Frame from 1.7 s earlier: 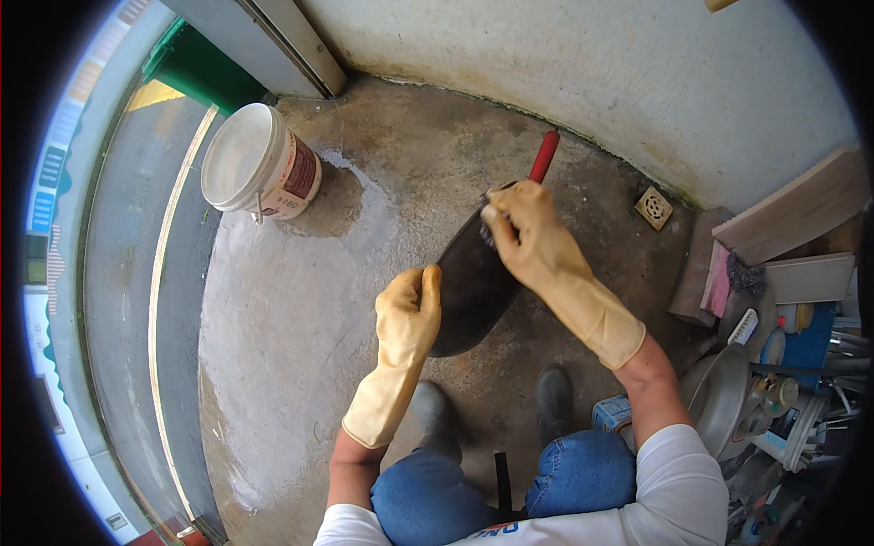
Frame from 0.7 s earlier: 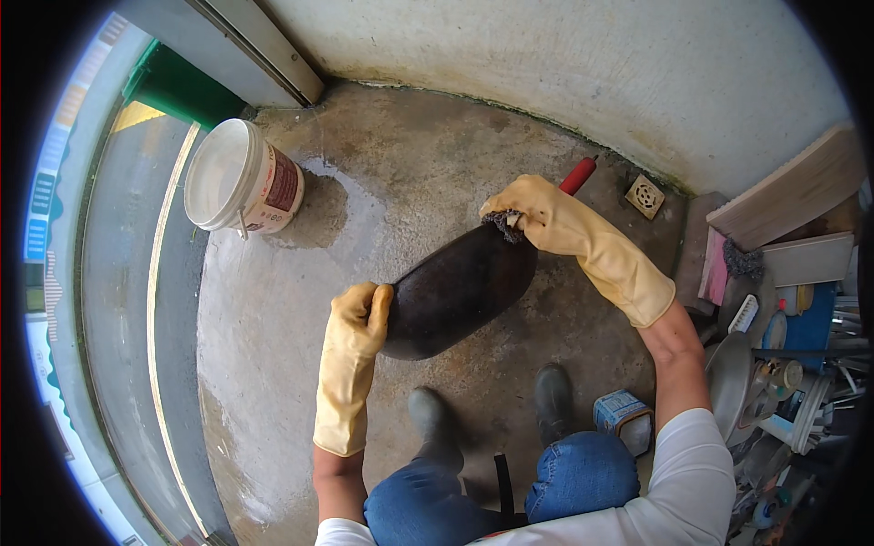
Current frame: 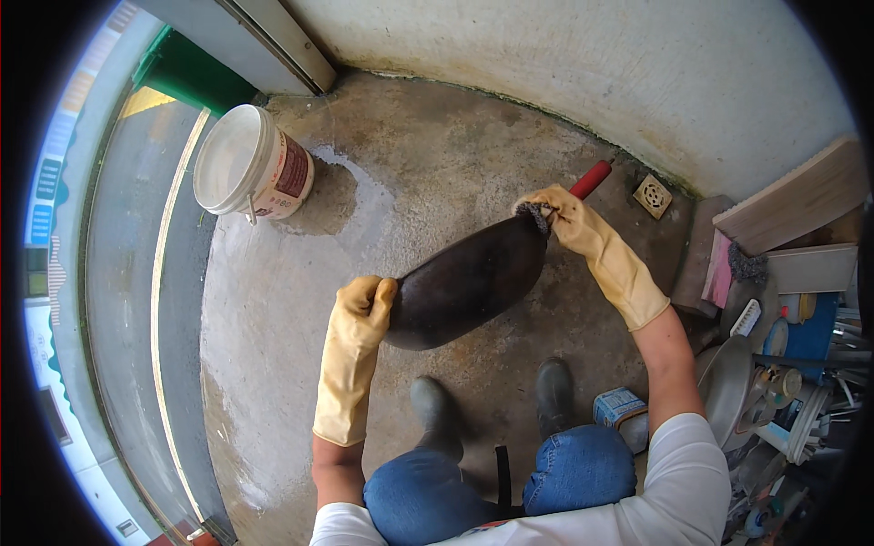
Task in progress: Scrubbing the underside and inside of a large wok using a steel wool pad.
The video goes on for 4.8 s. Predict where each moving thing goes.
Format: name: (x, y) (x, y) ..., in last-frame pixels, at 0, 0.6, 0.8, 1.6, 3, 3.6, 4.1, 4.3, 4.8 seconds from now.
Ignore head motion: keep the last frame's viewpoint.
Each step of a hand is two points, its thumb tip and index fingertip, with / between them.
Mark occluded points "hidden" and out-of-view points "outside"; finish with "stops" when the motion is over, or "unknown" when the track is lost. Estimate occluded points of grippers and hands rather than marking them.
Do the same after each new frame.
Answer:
black wok with red handle: (467, 283) (458, 294) (464, 299) (437, 268) (452, 260) (465, 255) (465, 255) (452, 250) (454, 257)
steel wool pad: (534, 216) (458, 258) (465, 268) (507, 214) (545, 226) (484, 205) (532, 206) (544, 224) (541, 225)
left hand: (392, 287)/(390, 299) (410, 276)/(406, 284) (412, 282)/(409, 290) (342, 246)/(346, 262) (354, 225)/(365, 247) (389, 204)/(393, 213) (377, 212)/(385, 222) (356, 208)/(366, 232) (354, 212)/(360, 239)
right hand: (545, 221)/(521, 214) (477, 246)/(448, 244) (478, 258)/(459, 255) (523, 210)/(505, 197) (546, 214)/(537, 216) (486, 185)/(486, 194) (541, 203)/(539, 208) (553, 218)/(548, 221) (556, 219)/(533, 211)

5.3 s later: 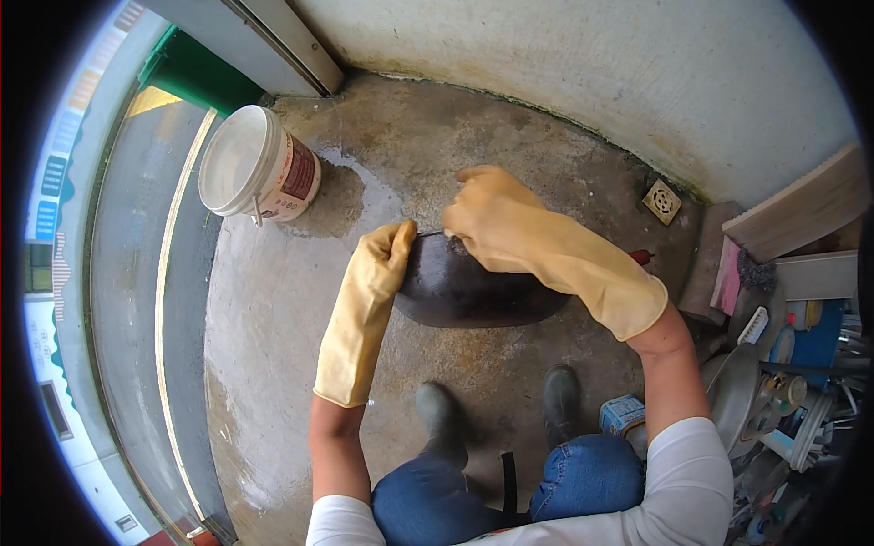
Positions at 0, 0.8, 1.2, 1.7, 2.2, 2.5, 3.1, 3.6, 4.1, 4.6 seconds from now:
black wok with red handle: (478, 280) (458, 256) (465, 267) (468, 266) (467, 267) (472, 272) (482, 270) (478, 267) (483, 270) (496, 259)
steel wool pad: (456, 243) (598, 209) (539, 206) (539, 212) (526, 213) (459, 223) (538, 214) (508, 201) (464, 216) (552, 172)
left hand: (406, 227)/(406, 244) (357, 231)/(365, 260) (370, 231)/(374, 259) (369, 230)/(372, 260) (373, 231)/(377, 260) (392, 229)/(396, 246) (406, 228)/(407, 247) (403, 230)/(405, 245) (423, 218)/(421, 231) (424, 257)/(425, 253)
right hand: (471, 225)/(470, 233) (618, 202)/(588, 185) (562, 203)/(554, 174) (551, 222)/(536, 186) (531, 210)/(517, 186) (473, 217)/(454, 203) (550, 206)/(528, 203) (516, 202)/(491, 194) (484, 201)/(461, 196) (560, 177)/(538, 157)

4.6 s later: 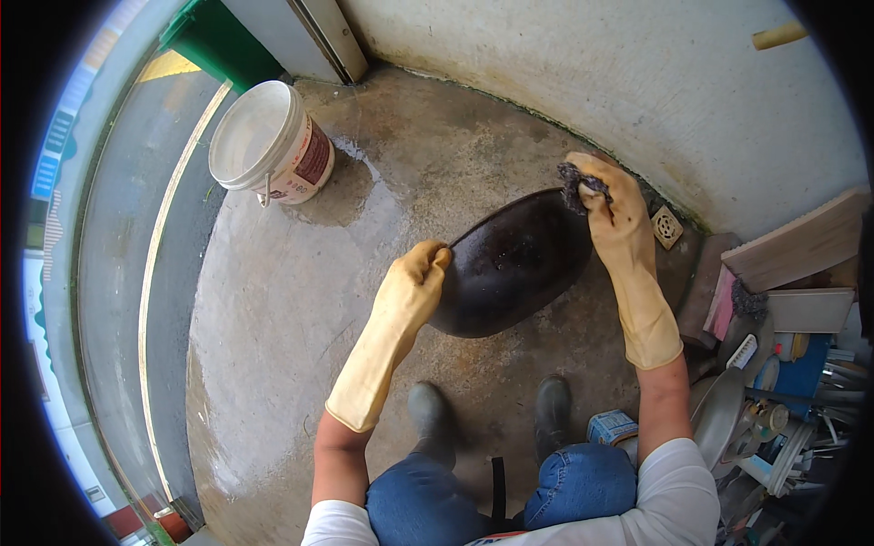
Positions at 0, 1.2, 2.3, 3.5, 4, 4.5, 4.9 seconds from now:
black wok with red handle: (513, 265) (499, 276) (495, 292) (504, 274) (496, 285) (490, 265) (481, 266)
steel wool pad: (579, 187) (453, 283) (474, 264) (543, 180) (536, 195) (529, 209) (523, 221)
left hand: (444, 255)/(443, 252) (441, 288)/(437, 283) (461, 315)/(456, 308) (444, 320)/(438, 320) (438, 323)/(431, 327) (421, 299)/(417, 283) (413, 257)/(412, 260)
right hand: (585, 193)/(568, 172) (482, 276)/(460, 253) (487, 266)/(485, 256) (522, 201)/(523, 202) (487, 243)/(484, 233) (562, 185)/(560, 192) (528, 220)/(529, 203)

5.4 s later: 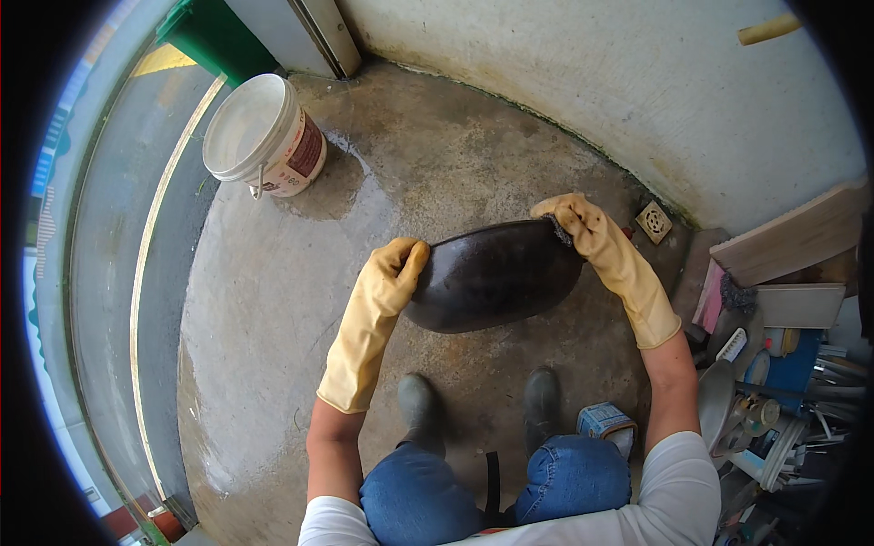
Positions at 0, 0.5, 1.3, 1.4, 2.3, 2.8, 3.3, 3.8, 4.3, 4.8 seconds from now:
black wok with red handle: (493, 276) (495, 291) (503, 282) (507, 286) (495, 276) (493, 288) stops
steel wool pad: (560, 229) (470, 251) (560, 246) (531, 253) (505, 229) (493, 252) (482, 268) (558, 240) (445, 291) (503, 261)
left hand: (421, 247)/(420, 254) (453, 244)/(450, 251) (427, 264)/(426, 259) (432, 263)/(428, 260) (421, 265)/(420, 261) (426, 275)/(423, 272) (431, 278)/(431, 276) (423, 305)/(430, 282) (431, 303)/(431, 290) (432, 302)/(433, 286)
right hand: (559, 212)/(548, 216) (475, 237)/(486, 234) (555, 224)/(563, 235) (523, 229)/(537, 236) (489, 219)/(505, 222) (476, 242)/(486, 241) (472, 251)/(489, 248) (553, 224)/(555, 225) (439, 275)/(453, 270) (479, 255)/(501, 251)

